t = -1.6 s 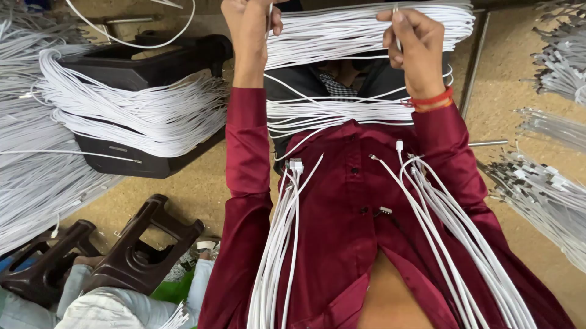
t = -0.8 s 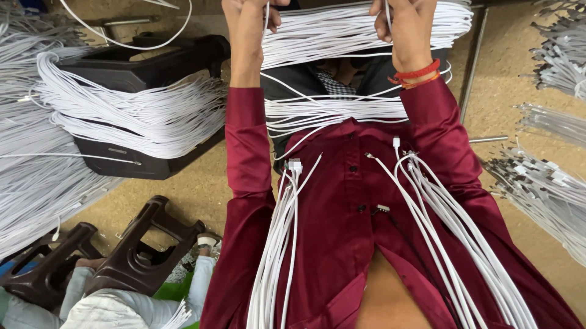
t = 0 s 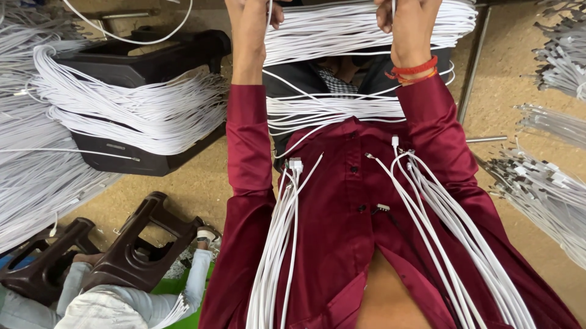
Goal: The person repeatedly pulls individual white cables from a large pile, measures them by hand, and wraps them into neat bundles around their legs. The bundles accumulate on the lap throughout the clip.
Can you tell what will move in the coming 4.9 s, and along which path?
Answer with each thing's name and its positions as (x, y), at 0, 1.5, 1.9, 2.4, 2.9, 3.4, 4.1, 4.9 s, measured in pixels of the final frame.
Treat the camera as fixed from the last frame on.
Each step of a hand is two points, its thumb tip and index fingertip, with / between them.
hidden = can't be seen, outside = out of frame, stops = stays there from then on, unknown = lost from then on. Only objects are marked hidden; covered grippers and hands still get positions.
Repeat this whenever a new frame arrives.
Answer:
white charging cable: (337, 103) (337, 104) (339, 104) (349, 112) (358, 17) hidden hidden hidden
white charging cable: hidden hidden hidden hidden hidden hidden (328, 92) (342, 93)
left hand: outside outside outside (84, 21)/(108, 11) (88, 74)/(96, 55) (218, 69)/(216, 69) (283, 110)/(281, 103) (190, 117)/(197, 114)
right hand: outside outside/(382, 2) outside/(364, 10) (579, 4)/(565, 14) outside/(585, 14) (399, 63)/(401, 55) (332, 96)/(331, 93) (429, 84)/(433, 79)

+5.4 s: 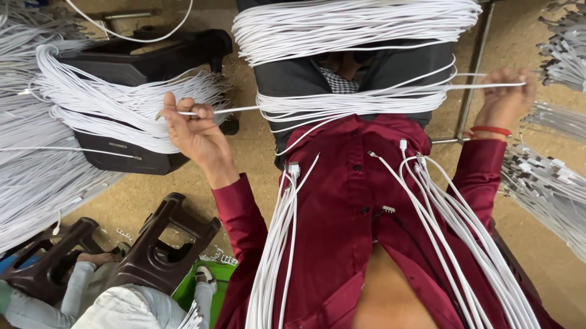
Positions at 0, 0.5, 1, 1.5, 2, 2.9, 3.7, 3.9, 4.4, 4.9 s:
white charging cable: (348, 96) (325, 120) (352, 114) (351, 112) stops
left hand: (162, 116)/(166, 97) (78, 159)/(70, 141) (249, 25)/(254, 17) outside outside/(286, 11) outside/(274, 19) outside/(271, 1) outside/(274, 5) outside outside
right hand: (521, 74)/(517, 73) (557, 86)/(550, 84) (554, 44)/(541, 41) (443, 5)/(424, 10) (405, 23)/(388, 29) (398, 25)/(382, 31) outside/(387, 8) outside/(390, 3) outside outside/(388, 8)

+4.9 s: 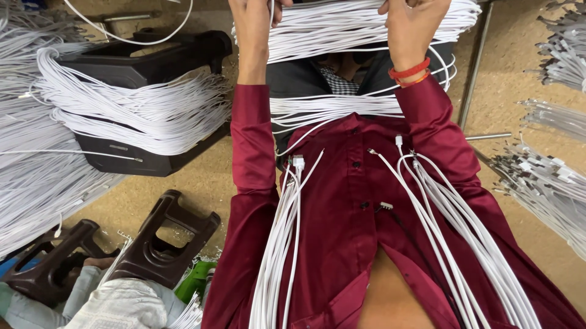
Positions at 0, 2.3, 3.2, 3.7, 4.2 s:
white charging cable: (348, 109) (348, 109) (363, 111) (362, 7) hidden
left hand: outside outside (97, 18)/(115, 22) (129, 72)/(138, 61) (235, 64)/(225, 61)
right hand: outside/(388, 8) outside/(396, 9) (570, 11)/(558, 16) unknown

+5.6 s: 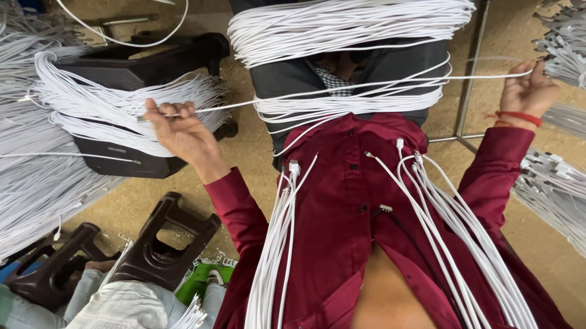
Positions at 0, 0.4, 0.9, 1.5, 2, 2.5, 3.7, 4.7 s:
white charging cable: (348, 88) (356, 82) (387, 38) (365, 45) (362, 46) (363, 47) (371, 47) (364, 94)
left hand: (143, 117)/(149, 103) (124, 100)/(115, 84) (228, 25)/(244, 11) outside/(280, 1) outside/(279, 7) outside outside/(278, 2) outside/(276, 2)
right hand: (544, 71)/(541, 66) (538, 78)/(535, 81) (525, 32)/(512, 32) (393, 23)/(383, 27) (379, 34)/(369, 37) (380, 26)/(373, 30) outside outside

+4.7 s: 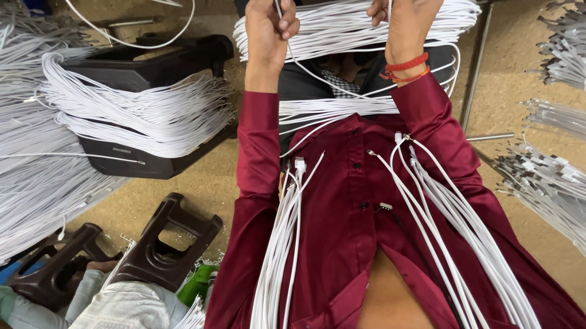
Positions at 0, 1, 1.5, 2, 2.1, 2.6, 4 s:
white charging cable: (364, 96) (358, 94) (353, 73) (353, 25) hidden hidden hidden
left hand: outside/(277, 4) (260, 6)/(279, 13) (35, 72)/(43, 57) (177, 90)/(189, 81) (192, 87)/(206, 79) (235, 57)/(220, 51) (128, 136)/(144, 119)
right hand: outside outside/(434, 1) unknown

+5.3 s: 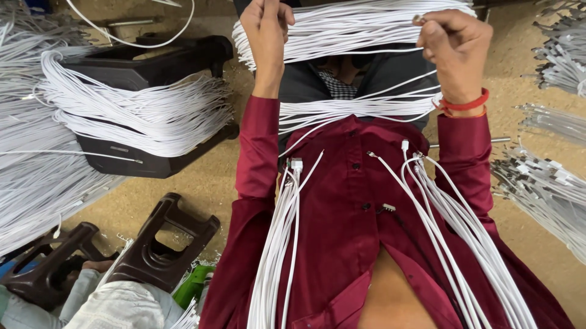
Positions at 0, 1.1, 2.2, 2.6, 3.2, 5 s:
right hand: (430, 24)/(422, 22) outside/(393, 8) outside/(393, 8) outside outside unknown

